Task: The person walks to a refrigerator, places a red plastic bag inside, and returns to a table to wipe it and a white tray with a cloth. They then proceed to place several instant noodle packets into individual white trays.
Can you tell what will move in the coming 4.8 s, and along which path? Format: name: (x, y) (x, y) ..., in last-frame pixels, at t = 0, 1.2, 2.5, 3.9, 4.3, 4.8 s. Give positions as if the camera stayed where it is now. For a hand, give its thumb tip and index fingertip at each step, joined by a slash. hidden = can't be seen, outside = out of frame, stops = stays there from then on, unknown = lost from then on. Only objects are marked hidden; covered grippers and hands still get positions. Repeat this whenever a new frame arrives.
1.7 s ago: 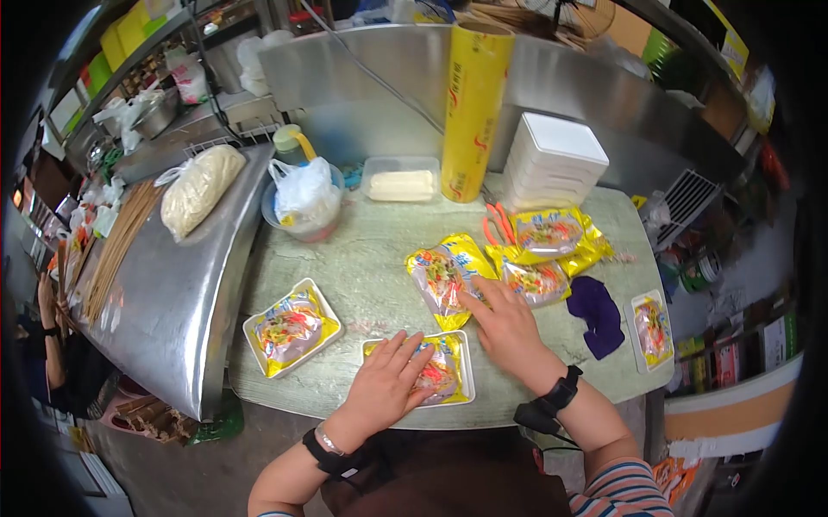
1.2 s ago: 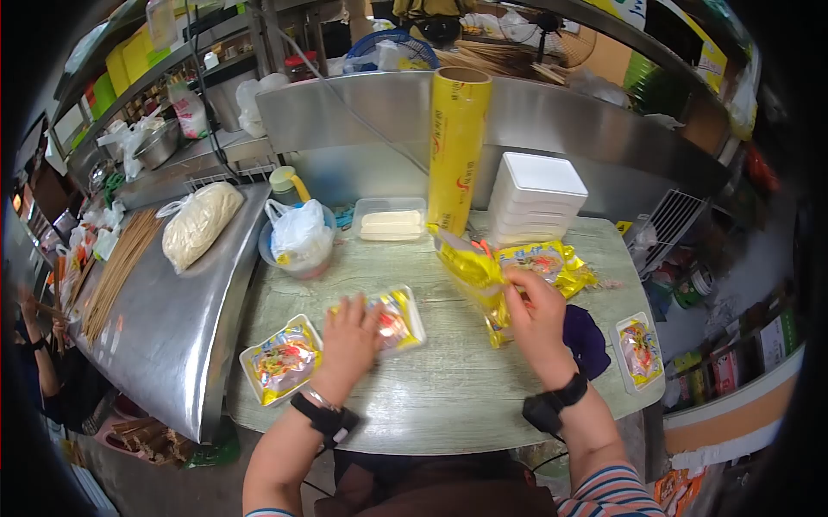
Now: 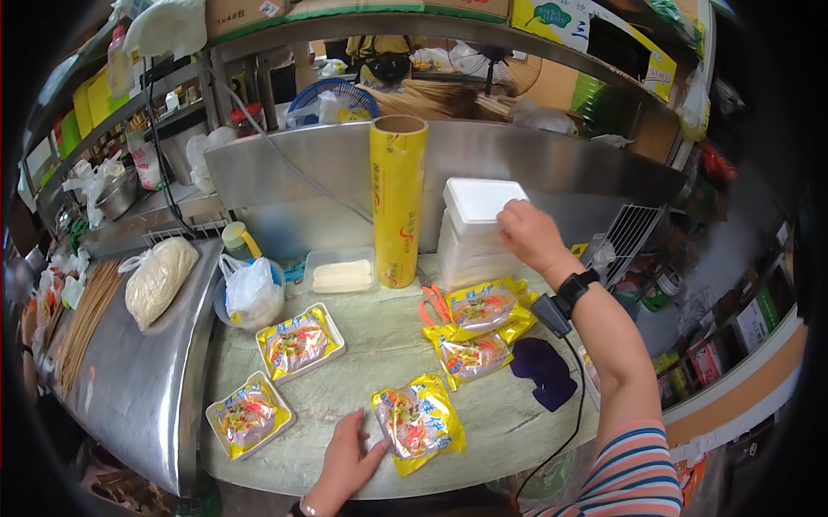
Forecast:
yellow instant noodle packet: (418, 421) outside outside (382, 448) (384, 449) (369, 446)
white plastic tray: (486, 202) (381, 447) (381, 447) (381, 447) (381, 447) (372, 448)
left hand: (389, 444)/(363, 414) (353, 485)/(349, 474) outside (368, 423)/(364, 404) (367, 423)/(365, 406) (406, 472)/(400, 435)
right hand: (506, 231)/(507, 224) (363, 495)/(341, 458) outside (401, 451)/(407, 431) (406, 456)/(412, 435) (416, 458)/(413, 441)

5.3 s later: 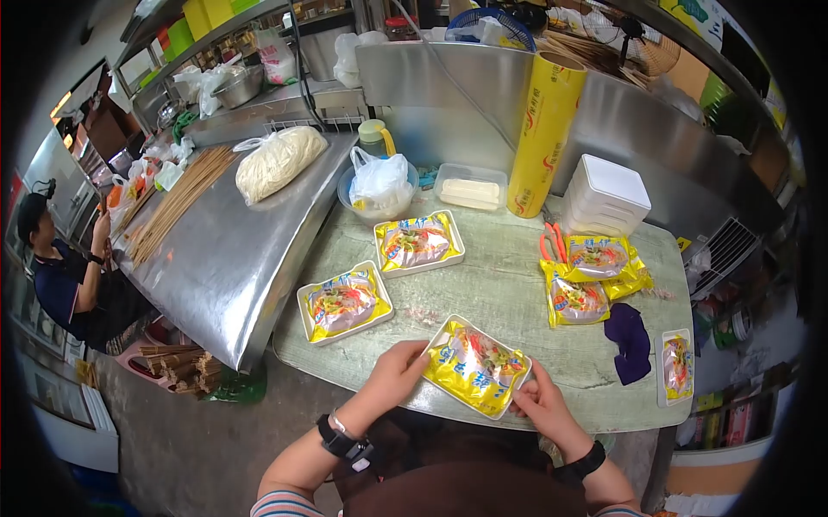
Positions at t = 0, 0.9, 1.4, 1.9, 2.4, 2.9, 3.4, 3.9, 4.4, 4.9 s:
yellow instant noodle packet: (475, 367) (413, 232) stops
white plastic tray: (475, 370) (414, 237) stops
yellow instant noodle packet: (596, 256) (596, 256) (596, 256) (596, 256) (596, 256) (596, 255) (506, 338) (461, 350) (459, 410) (459, 434)
white plastic tray: (615, 182) (615, 182) (615, 182) (618, 173) (511, 346) (476, 375) (481, 365) stops
left hand: (428, 360)/(425, 338) (377, 267)/(365, 247) (415, 369)/(420, 358) (421, 374)/(423, 358) (418, 367)/(414, 341) (456, 402)/(443, 360) (444, 357)/(452, 330) (424, 377)/(418, 333) (429, 379)/(434, 370) (422, 397)/(421, 398)
right hand: (512, 396)/(529, 360) (454, 247)/(455, 231) (627, 212)/(632, 197) (628, 200)/(626, 192) (544, 323)/(539, 310) (605, 273)/(603, 259) (533, 386)/(524, 378) (508, 350)/(510, 334) (485, 385)/(477, 379) (478, 391)/(472, 388)

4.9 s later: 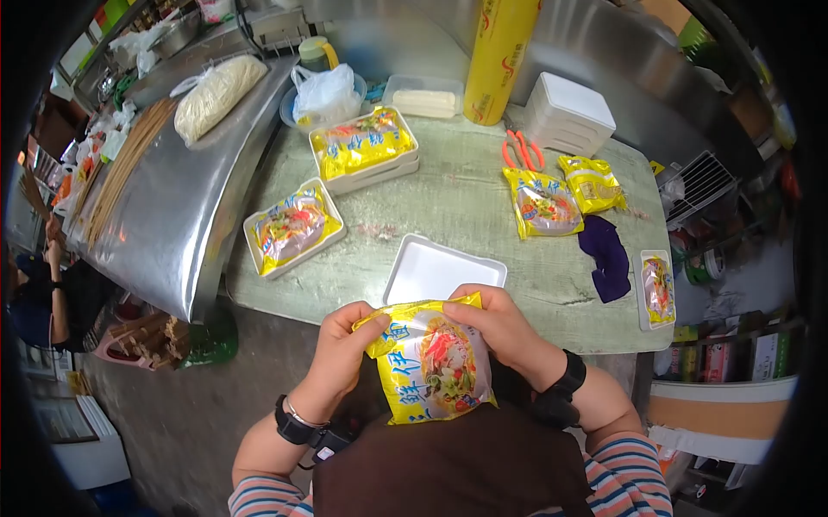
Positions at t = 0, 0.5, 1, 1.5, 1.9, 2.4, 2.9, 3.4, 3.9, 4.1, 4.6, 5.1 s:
yellow instant noodle packet: (431, 361) (428, 373) (423, 357) (424, 383) (422, 381) (430, 381) (451, 291) (454, 298) (461, 298) (460, 297) (386, 130) (362, 136)
white plastic tray: (444, 278) (444, 278) (444, 278) (444, 278) (444, 278) (444, 278) (444, 278) (456, 289) (457, 297) (457, 299) (388, 131) (364, 141)
left hand: (383, 320)/(382, 322) (411, 339)/(415, 286) (409, 336)/(410, 323) (400, 358)/(407, 358) (388, 363)/(391, 340) (401, 400)/(404, 369) (423, 280)/(423, 246) (448, 311)/(458, 265) (457, 339)/(467, 278) (441, 336)/(472, 267) (374, 178)/(384, 102) (432, 241)/(435, 174)
right hand: (445, 308)/(439, 306) (426, 323)/(419, 304) (443, 337)/(446, 334) (442, 352)/(435, 353) (445, 384)/(445, 370) (461, 391)/(462, 355) (476, 291)/(489, 269) (466, 294)/(479, 270) (482, 333)/(481, 299) (487, 332)/(483, 300) (521, 319)/(521, 309) (550, 244)/(561, 215)

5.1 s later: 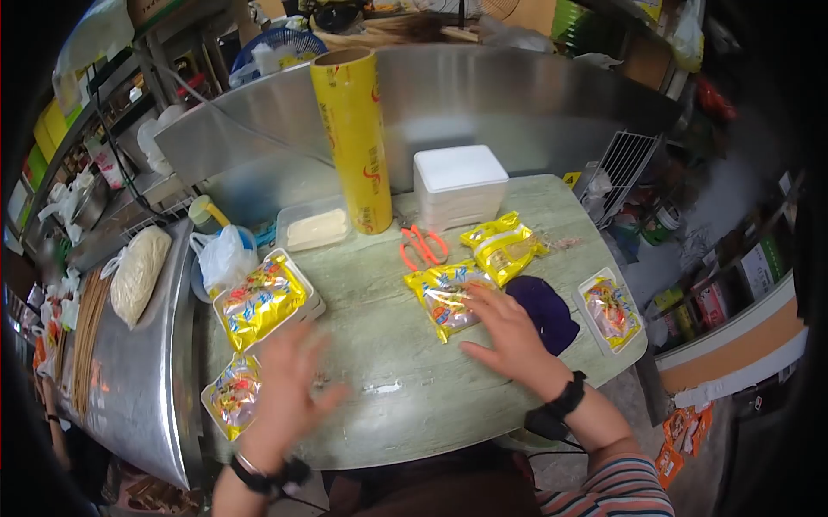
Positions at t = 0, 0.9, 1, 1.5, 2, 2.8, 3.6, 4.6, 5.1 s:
white plastic tray: (459, 168) (454, 157) (446, 171) (403, 445) (385, 445) (387, 447) (355, 417) (284, 436) (340, 429)
purple cloth: (546, 311) (546, 311) (546, 311) (546, 311) (524, 393) (418, 444) (509, 404) (373, 425) (468, 410)
right hand: (464, 347)/(466, 316) (472, 185)/(468, 176) (469, 208)/(469, 190) (461, 407)/(456, 378) (530, 390)/(522, 366) (410, 462)/(403, 457) (515, 394)/(506, 379) (343, 477)/(316, 452) (461, 433)/(456, 412)

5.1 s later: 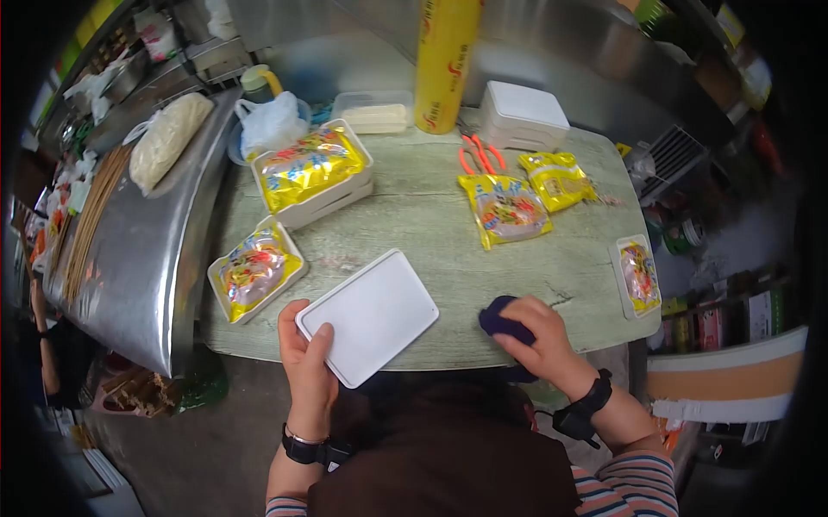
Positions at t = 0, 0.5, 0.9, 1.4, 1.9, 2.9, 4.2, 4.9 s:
white plastic tray: (367, 318) (387, 318) (377, 315) (389, 319) (370, 313) (381, 316) (305, 321) (325, 325)
purple cloth: (507, 322) (487, 306) (581, 348) (474, 320) (512, 329) (495, 312) (490, 338) (522, 357)
left hand: (326, 328)/(306, 302) (363, 336)/(339, 309) (347, 330)/(322, 305) (364, 347)/(339, 321) (344, 335)/(317, 311) (362, 349)/(335, 325) (255, 352)/(226, 327) (277, 348)/(251, 323)
right hand: (495, 345)/(496, 319) (459, 330)/(451, 321) (555, 368)/(554, 359) (457, 336)/(450, 328) (498, 332)/(503, 321) (456, 327)/(441, 312) (451, 388)/(440, 374) (494, 365)/(494, 353)

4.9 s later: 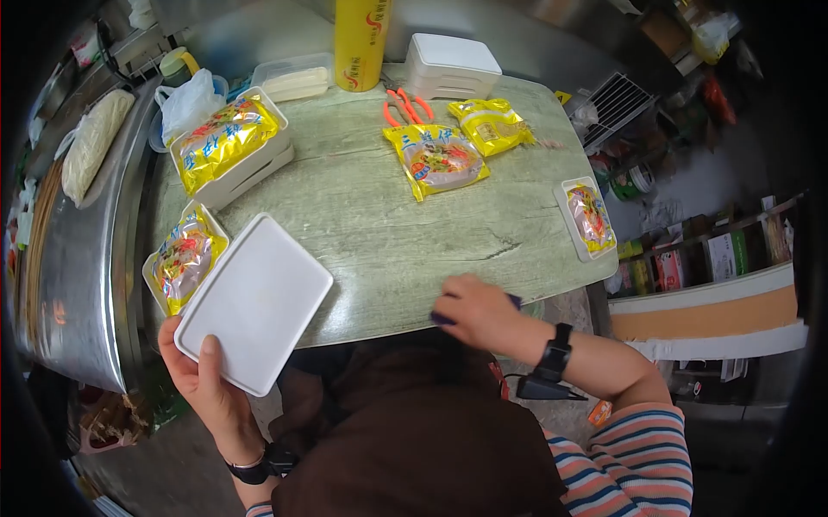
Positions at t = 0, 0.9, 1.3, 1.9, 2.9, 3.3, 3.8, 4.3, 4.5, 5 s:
white plastic tray: (254, 304) (245, 307) (245, 291) (328, 269) (344, 270) (328, 256) stops
yellow instant noodle packet: (436, 159) (436, 159) (436, 159) (436, 159) (438, 142) (363, 219) (335, 326) (326, 322) (329, 324) (335, 332)
purple cloth: (474, 310) (387, 311) (422, 295) (524, 265) (546, 217) stops
left hand: (208, 338)/(181, 315) (207, 338)/(176, 314) (238, 345)/(185, 308) (341, 352)/(332, 322) (291, 290)/(299, 269) (295, 307)/(292, 241) (312, 344)/(308, 294) (263, 326)/(289, 303) (251, 323)/(285, 301) (324, 346)/(307, 300)
right hand: (445, 322)/(443, 310) (339, 346)/(328, 331) (408, 307)/(409, 290) (508, 237)/(517, 230) (470, 164)/(475, 157) (422, 254)/(418, 244) (365, 273)/(353, 258) (366, 283)/(367, 275) (375, 305)/(367, 285) (346, 337)/(332, 313)

